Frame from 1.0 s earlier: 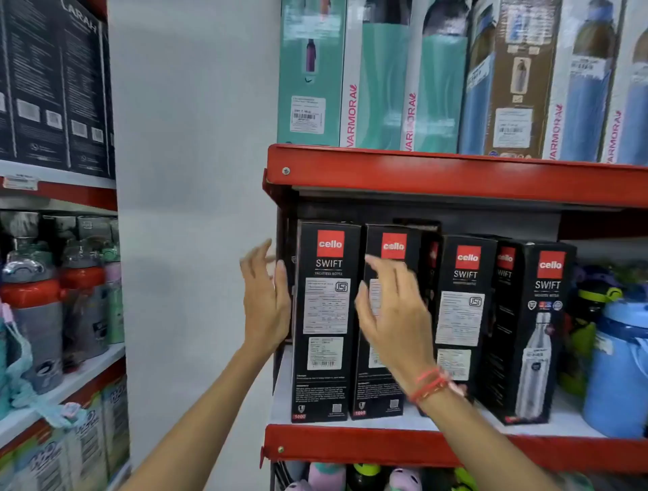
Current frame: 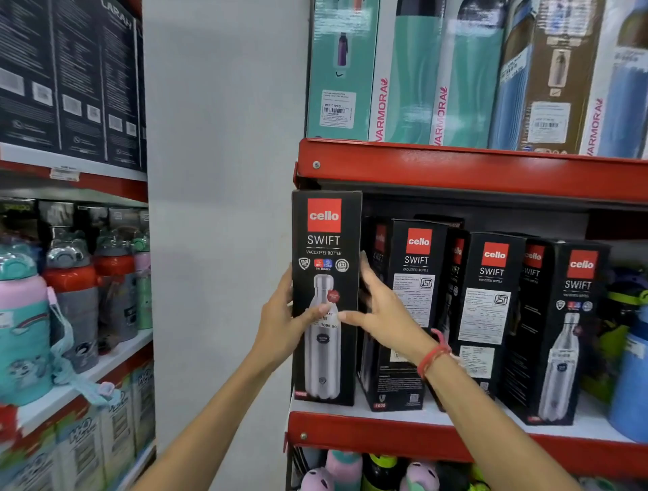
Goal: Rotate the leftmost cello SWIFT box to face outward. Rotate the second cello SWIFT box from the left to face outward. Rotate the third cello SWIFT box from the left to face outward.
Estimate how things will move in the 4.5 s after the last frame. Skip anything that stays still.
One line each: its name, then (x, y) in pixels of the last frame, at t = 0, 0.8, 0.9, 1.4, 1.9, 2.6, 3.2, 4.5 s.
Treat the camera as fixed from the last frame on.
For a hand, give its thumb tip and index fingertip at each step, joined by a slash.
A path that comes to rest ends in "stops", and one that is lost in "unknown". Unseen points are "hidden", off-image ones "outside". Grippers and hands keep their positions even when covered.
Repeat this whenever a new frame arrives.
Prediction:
black cello SWIFT bottle box: (326, 299) (340, 310) (344, 311) stops
black cello SWIFT bottle box: (405, 315) (405, 315) (411, 315) (432, 318) (411, 311) stops
black cello SWIFT bottle box: (483, 319) (483, 319) (483, 319) (483, 319) (483, 319) (484, 323) (519, 320) (484, 323)
left hand: (330, 305)/(308, 262) (339, 310)/(312, 272) (351, 307)/(327, 269) (425, 340)/(404, 282) (413, 326)/(378, 274) (410, 320)/(400, 280) (525, 354)/(469, 279) (468, 337)/(443, 301)
right hand: (338, 318)/(357, 251) (372, 326)/(436, 288) (375, 326)/(440, 285) (445, 347)/(476, 266) (427, 320)/(442, 256) (445, 331)/(515, 293) (535, 332)/(573, 259) (490, 312)/(526, 267)

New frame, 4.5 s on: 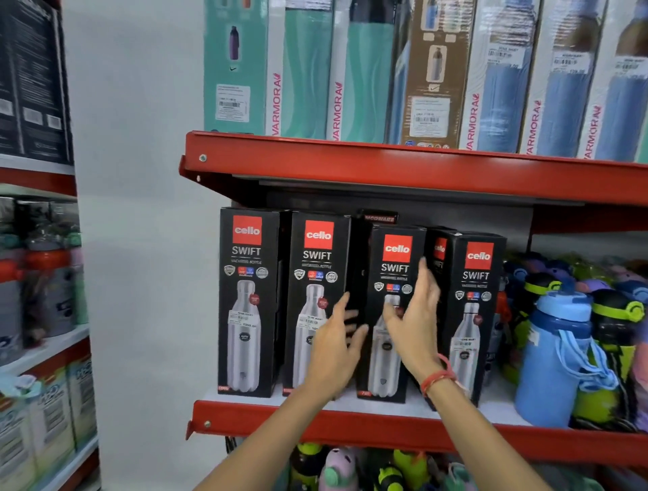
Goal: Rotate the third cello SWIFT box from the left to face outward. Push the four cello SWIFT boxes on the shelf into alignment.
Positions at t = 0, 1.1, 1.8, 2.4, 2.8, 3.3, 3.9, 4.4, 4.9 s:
left hand: (365, 325)/(348, 291) (160, 345)/(201, 322) (295, 347)/(283, 329) (263, 359)/(281, 339) (283, 356)/(293, 347) (380, 342)/(368, 324) (365, 369)/(370, 346) (446, 358)/(441, 340) (445, 363)/(429, 357)
right hand: (390, 301)/(422, 258) (244, 356)/(271, 326) (340, 348)/(349, 336) (348, 356)/(346, 340) (367, 356)/(360, 338) (409, 344)/(420, 323) (414, 370)/(421, 339) (484, 356)/(488, 344) (486, 372)/(483, 348)

